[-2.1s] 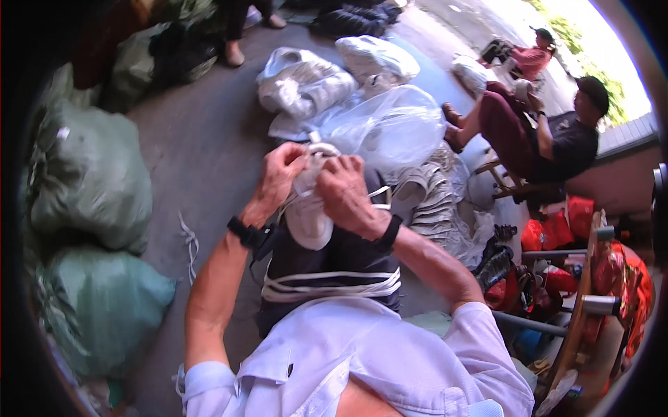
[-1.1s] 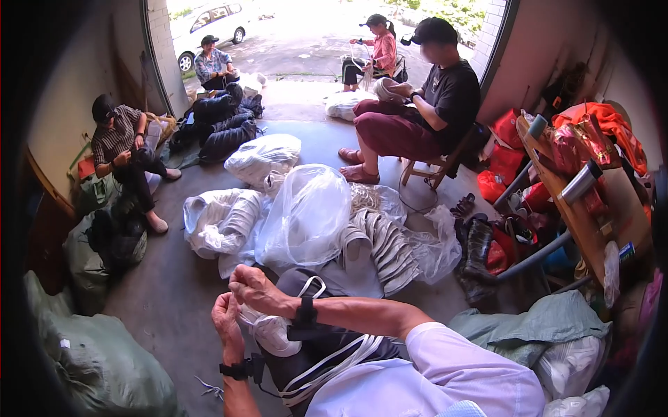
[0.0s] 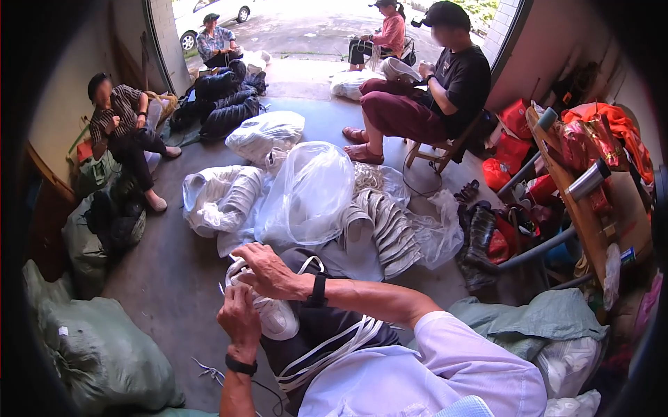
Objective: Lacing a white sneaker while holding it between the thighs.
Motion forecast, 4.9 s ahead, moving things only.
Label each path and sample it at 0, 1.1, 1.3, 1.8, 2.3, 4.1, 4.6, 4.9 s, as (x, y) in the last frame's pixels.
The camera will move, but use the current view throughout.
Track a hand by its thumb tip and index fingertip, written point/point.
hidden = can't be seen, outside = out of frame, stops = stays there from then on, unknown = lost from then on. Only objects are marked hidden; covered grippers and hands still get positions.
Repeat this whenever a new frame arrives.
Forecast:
white shoelace: (261, 298) (264, 302) (267, 294) (267, 301) (266, 299) (272, 295) (275, 289) (261, 303)
right hand: (242, 279)/(235, 257) (260, 288)/(257, 276) (265, 277)/(259, 264) (265, 283)/(256, 268) (266, 281)/(258, 267) (281, 272)/(278, 266) (327, 228)/(326, 217) (269, 289)/(259, 275)

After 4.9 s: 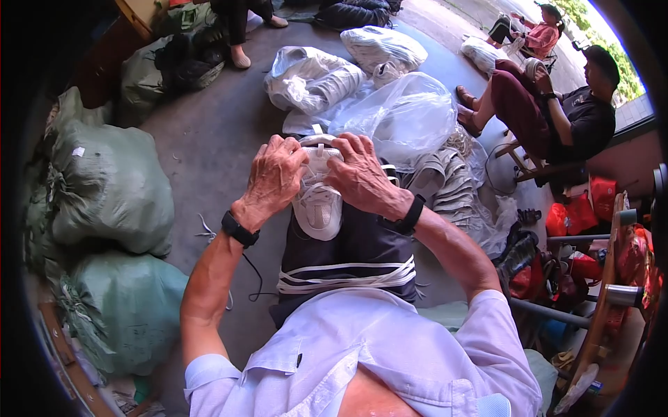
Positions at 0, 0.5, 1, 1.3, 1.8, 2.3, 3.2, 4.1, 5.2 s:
white shoelace: (316, 191) (337, 184) (335, 185) (322, 186) (325, 183) (307, 181) (325, 185) (325, 187) (320, 181)
left hand: (304, 166)/(304, 161) (301, 164)/(299, 165) (300, 168)/(298, 168) (304, 166)/(298, 165) (284, 167)/(278, 169) (117, 181)/(119, 181) (308, 173)/(303, 172) (307, 172)/(302, 176) (283, 181)/(278, 186)
right hand: (332, 181)/(330, 162) (401, 160)/(405, 157) (375, 172)/(381, 167) (337, 195)/(348, 193) (363, 181)/(374, 184) (338, 196)/(335, 182) (363, 197)/(365, 198) (355, 211)/(357, 209) (416, 172)/(417, 172)

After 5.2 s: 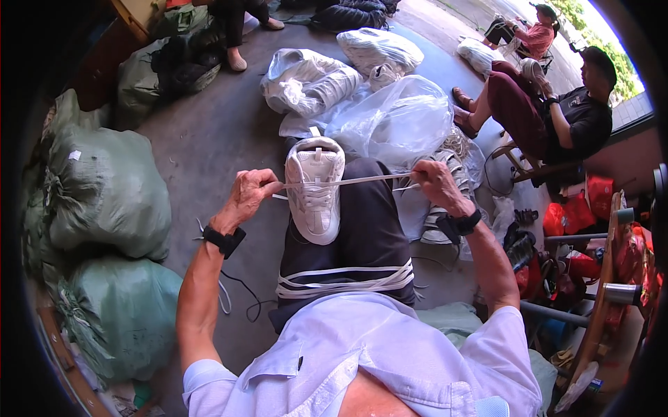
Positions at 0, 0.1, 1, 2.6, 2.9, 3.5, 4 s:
white shoelace: (318, 185) (320, 185) (321, 184) (306, 190) (309, 190) (316, 191) (318, 192)
left hand: (282, 185)/(276, 190) (273, 191)/(265, 194) (213, 187)/(217, 184) (232, 189)/(233, 183) (282, 184)/(286, 187) (297, 183)/(293, 182) (298, 180)/(296, 173)
right hand: (415, 175)/(415, 175) (439, 176)/(440, 176) (521, 172)/(518, 171) (336, 186)/(341, 182) (339, 185)/(342, 183) (341, 185)/(341, 179) (336, 184)/(334, 175)

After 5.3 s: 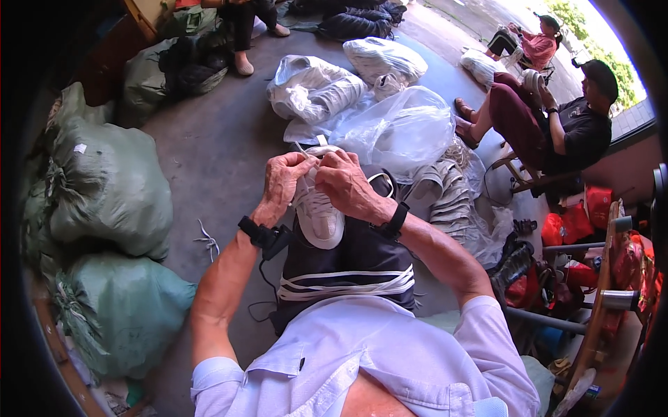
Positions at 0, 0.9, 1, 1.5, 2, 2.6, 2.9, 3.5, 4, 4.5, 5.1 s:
white shoelace: (315, 196) (332, 186) (332, 187) (334, 185) (333, 187) (334, 188) (332, 190) (326, 183) (311, 187) (334, 185) (326, 186)
left hand: (312, 159)/(316, 162) (314, 162)/(317, 163) (312, 162)/(315, 163) (300, 186)/(286, 175) (278, 188)/(286, 192) (291, 182)/(293, 181) (314, 169)/(320, 160) (230, 149)/(228, 148) (194, 181)/(189, 172) (310, 185)/(309, 179) (272, 185)/(268, 184)
right hand: (324, 186)/(323, 184) (462, 159)/(460, 162) (462, 160)/(460, 162) (465, 167)/(461, 171) (458, 171)/(455, 175) (455, 178)/(459, 177) (357, 201)/(362, 200) (360, 209)/(366, 203) (352, 196)/(353, 187) (431, 169)/(422, 167) (482, 171)/(476, 161)

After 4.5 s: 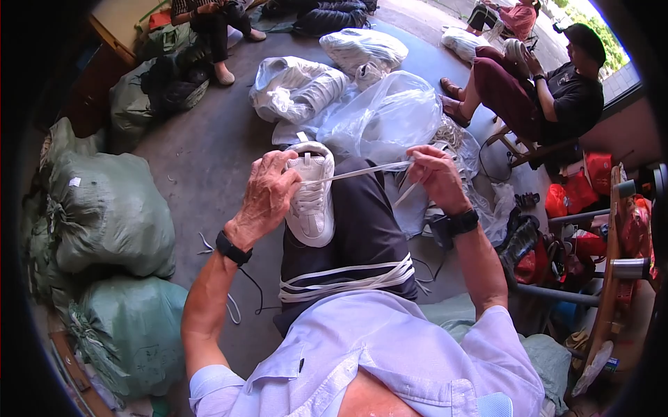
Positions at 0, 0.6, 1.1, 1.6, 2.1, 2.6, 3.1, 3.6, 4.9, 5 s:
white shoelace: (320, 182) (315, 184) (318, 183) (312, 186) (299, 189) (306, 187) (305, 191) (306, 191) (313, 192) (318, 191)
left hand: (297, 186)/(295, 180) (262, 190)/(259, 190) (273, 184)/(285, 186) (194, 193)/(199, 189) (149, 222)/(152, 217) (177, 203)/(182, 198) (278, 188)/(281, 190) (283, 190)/(284, 195) (306, 173)/(301, 173) (306, 172)/(302, 172)
right hand: (418, 154)/(409, 153) (474, 150)/(467, 141) (487, 153)/(482, 145) (468, 142)/(460, 140) (336, 182)/(337, 181) (332, 181)/(338, 182) (329, 182)/(333, 186) (331, 181)/(333, 185) (314, 155)/(318, 155) (310, 145)/(316, 147)

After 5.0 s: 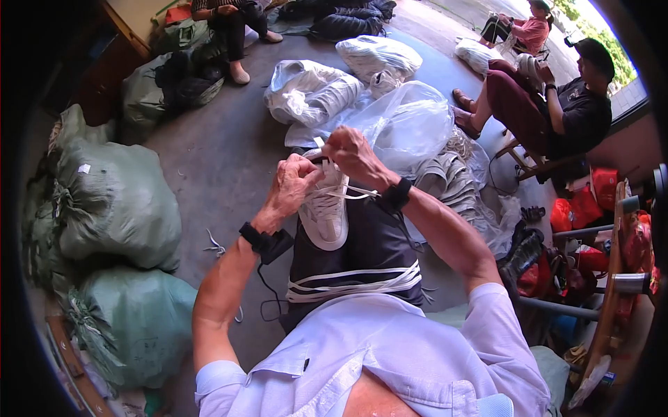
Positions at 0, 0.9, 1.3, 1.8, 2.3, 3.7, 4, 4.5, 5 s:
white shoelace: (331, 194) (329, 189) (332, 187) (327, 187) (326, 187) (313, 193) (317, 193) (317, 202) (316, 200)
left hand: (320, 174)/(316, 175) (310, 160)/(313, 165) (309, 163)/(312, 166) (219, 202)/(222, 198) (194, 199)/(197, 195) (261, 181)/(261, 174) (281, 181)/(286, 183) (298, 187)/(299, 193) (300, 182)/(295, 185)
right hand: (326, 149)/(331, 151) (372, 159)/(374, 158) (427, 139)/(422, 144) (425, 127)/(415, 129) (419, 117)/(413, 130) (346, 179)/(348, 181) (341, 173)/(349, 170) (318, 177)/(315, 173) (317, 181)/(312, 177)

